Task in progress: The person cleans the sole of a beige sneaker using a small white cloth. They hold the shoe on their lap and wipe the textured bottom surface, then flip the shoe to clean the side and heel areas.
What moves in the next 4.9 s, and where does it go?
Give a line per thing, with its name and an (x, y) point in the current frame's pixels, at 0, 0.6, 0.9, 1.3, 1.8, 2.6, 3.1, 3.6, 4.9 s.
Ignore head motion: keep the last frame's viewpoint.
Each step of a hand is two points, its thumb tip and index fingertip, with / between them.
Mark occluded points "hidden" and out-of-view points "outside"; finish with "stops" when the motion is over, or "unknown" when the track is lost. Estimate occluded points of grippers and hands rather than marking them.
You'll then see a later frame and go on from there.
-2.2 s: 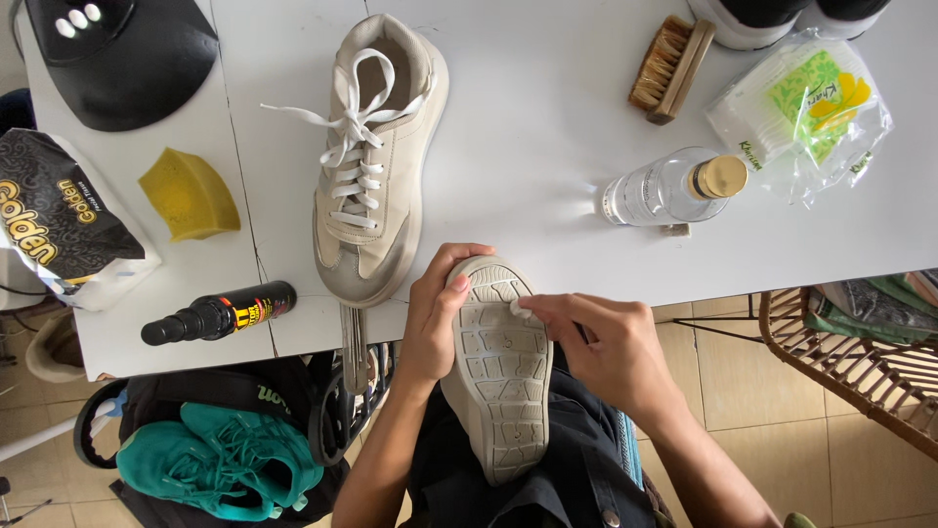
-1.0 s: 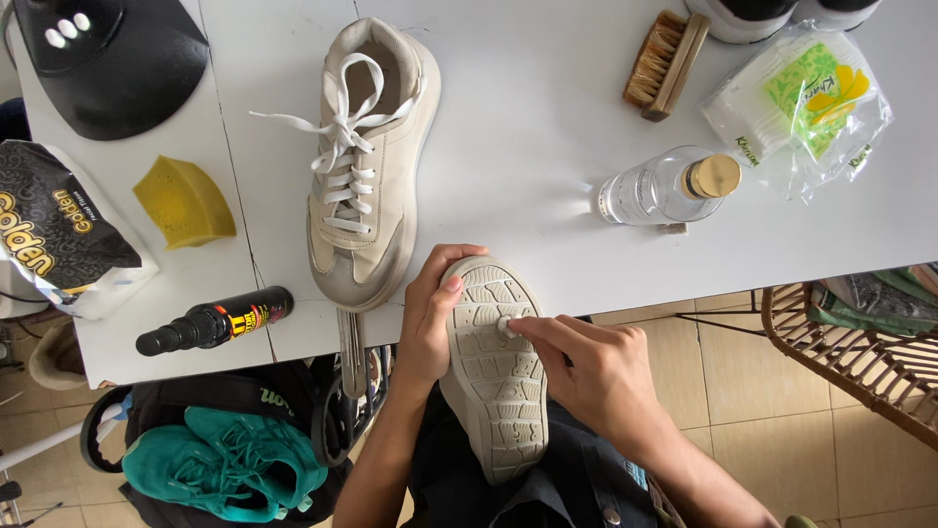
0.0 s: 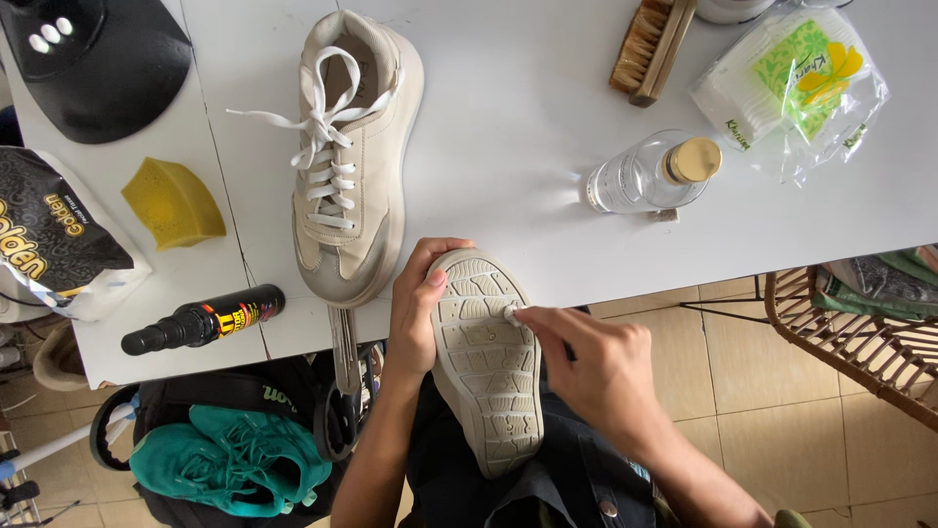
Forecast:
small white cloth wad: (513, 314) (514, 308) (512, 305) (508, 314) (521, 299) (489, 275) (486, 275) (492, 265) (469, 282)
right hand: (530, 324)/(517, 314) (534, 312)/(526, 312) (535, 308)/(514, 308) (540, 319)/(508, 313) (548, 300)/(524, 296) (517, 279)/(498, 282) (509, 271)/(492, 274) (514, 255)/(508, 271) (501, 289)/(474, 285)

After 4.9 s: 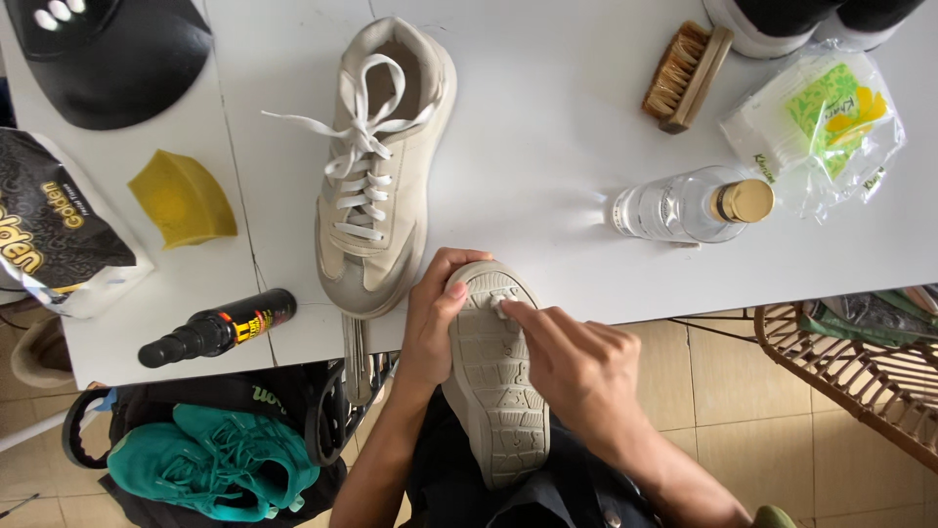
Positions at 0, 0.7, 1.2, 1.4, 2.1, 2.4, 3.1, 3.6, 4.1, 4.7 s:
small white cloth wad: (500, 305) (482, 307) (471, 299) (475, 306) (467, 292) (505, 301) (512, 352) (502, 338) (499, 333) (479, 337)
left hand: (462, 284)/(488, 263) (461, 282)/(487, 265) (454, 274)/(486, 262) (450, 273)/(487, 263) (445, 268)/(488, 259) (447, 295)/(467, 247) (510, 361)/(501, 352) (504, 361)/(500, 336) (487, 345)/(491, 332) (500, 355)/(480, 341)
right hand: (532, 313)/(505, 308) (514, 309)/(488, 307) (508, 301)/(473, 301) (512, 309)/(480, 307) (498, 286)/(478, 297) (514, 301)/(500, 296) (522, 360)/(517, 347) (521, 357)/(513, 347) (516, 337)/(505, 347) (507, 349)/(481, 351)

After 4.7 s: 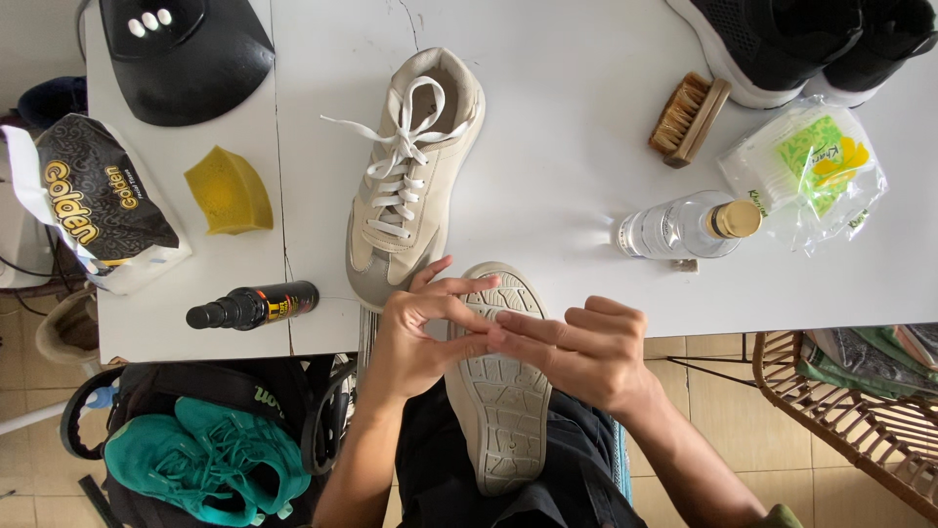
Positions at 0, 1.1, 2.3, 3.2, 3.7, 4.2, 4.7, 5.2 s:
small white cloth wad: (494, 329) (470, 270) (469, 264) (471, 262) (480, 265) (479, 266) (477, 256) (469, 262)
left hand: (511, 350)/(493, 335) (441, 248)/(509, 250) (452, 248)/(510, 254) (454, 246)/(510, 252) (459, 246)/(511, 254) (457, 249)/(510, 256) (457, 247)/(510, 253) (462, 251)/(514, 247)
right hand: (520, 337)/(496, 338) (493, 266)/(500, 282) (488, 258)/(511, 282) (481, 258)/(502, 277) (495, 271)/(504, 280) (487, 267)/(507, 280) (483, 245)/(511, 272) (486, 238)/(513, 270)

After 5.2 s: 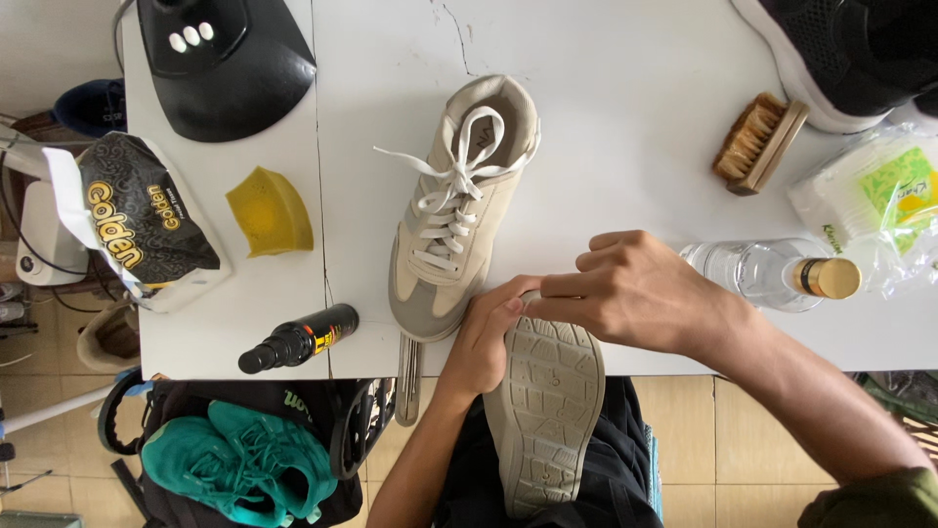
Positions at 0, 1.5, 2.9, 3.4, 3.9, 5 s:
beige sneaker: (545, 402) (560, 434) (558, 367) (563, 384) (563, 393) (577, 366)
small white cloth wad: (526, 302) hidden (632, 464) (599, 480) (669, 465) (682, 444)
left hand: (518, 289)/(571, 284) (500, 375)/(488, 305) (471, 299)/(469, 275) (468, 332)/(460, 303) (453, 353)/(448, 327) (550, 367)/(528, 335)
right hand: (546, 278)/(573, 313) (659, 375)/(615, 374) (648, 476)/(638, 463) (618, 493)/(610, 486) (688, 481)/(680, 465) (700, 453)/(685, 445)

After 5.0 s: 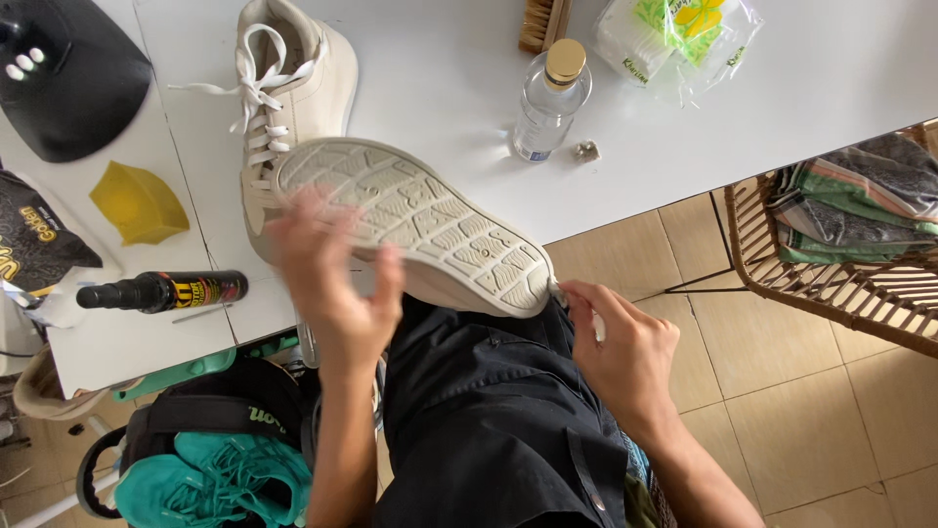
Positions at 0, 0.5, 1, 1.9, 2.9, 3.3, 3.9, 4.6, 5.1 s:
beige sneaker: (413, 230) (407, 221) (406, 225) (365, 201) (387, 201) (405, 220) (428, 243) (436, 187) (436, 187)
small white cloth wad: (557, 292) (540, 298) (509, 316) (375, 234) (331, 179) (375, 184) (431, 192) (496, 213) (496, 280)
left hand: (392, 241)/(347, 206) (532, 307)/(462, 250) (523, 313)/(459, 264) (293, 200)/(267, 170) (271, 177)/(325, 145) (303, 184)/(342, 157) (390, 217)/(355, 140) (469, 228)/(474, 191) (501, 290)/(490, 272)
right hand: (576, 295)/(559, 291) (559, 305)/(551, 307) (529, 312)/(514, 315) (406, 231)/(382, 232) (373, 190)/(347, 183) (370, 134)/(349, 142) (456, 187)/(440, 183) (498, 203)/(491, 199) (526, 265)/(508, 257)

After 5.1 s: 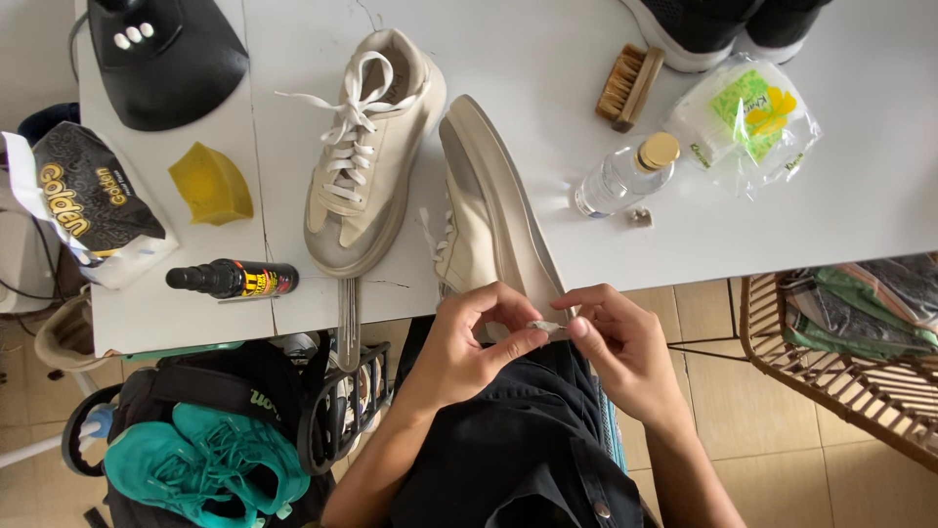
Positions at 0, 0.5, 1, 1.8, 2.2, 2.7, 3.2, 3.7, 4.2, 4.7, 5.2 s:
small white cloth wad: (545, 327) (553, 349) (543, 354) (548, 347) (551, 343) (550, 334) (549, 330) (551, 334) (554, 336) (543, 334) (546, 325)
left hand: (550, 338)/(541, 319) (556, 373)/(547, 350) (551, 373)/(551, 344) (540, 394)/(545, 390) (540, 352)/(585, 279) (537, 346)/(582, 280) (553, 340)/(580, 279) (555, 338)/(576, 277) (557, 337)/(578, 279) (573, 335)/(577, 277) (564, 329)/(579, 273)
right hand: (575, 318)/(558, 307) (564, 349)/(561, 355) (541, 378)/(541, 358) (552, 381)/(538, 380) (577, 354)/(555, 349) (579, 349)/(554, 337) (577, 337)/(556, 330) (587, 340)/(556, 334) (594, 343)/(559, 337) (583, 333)/(549, 334) (576, 325)/(549, 330)

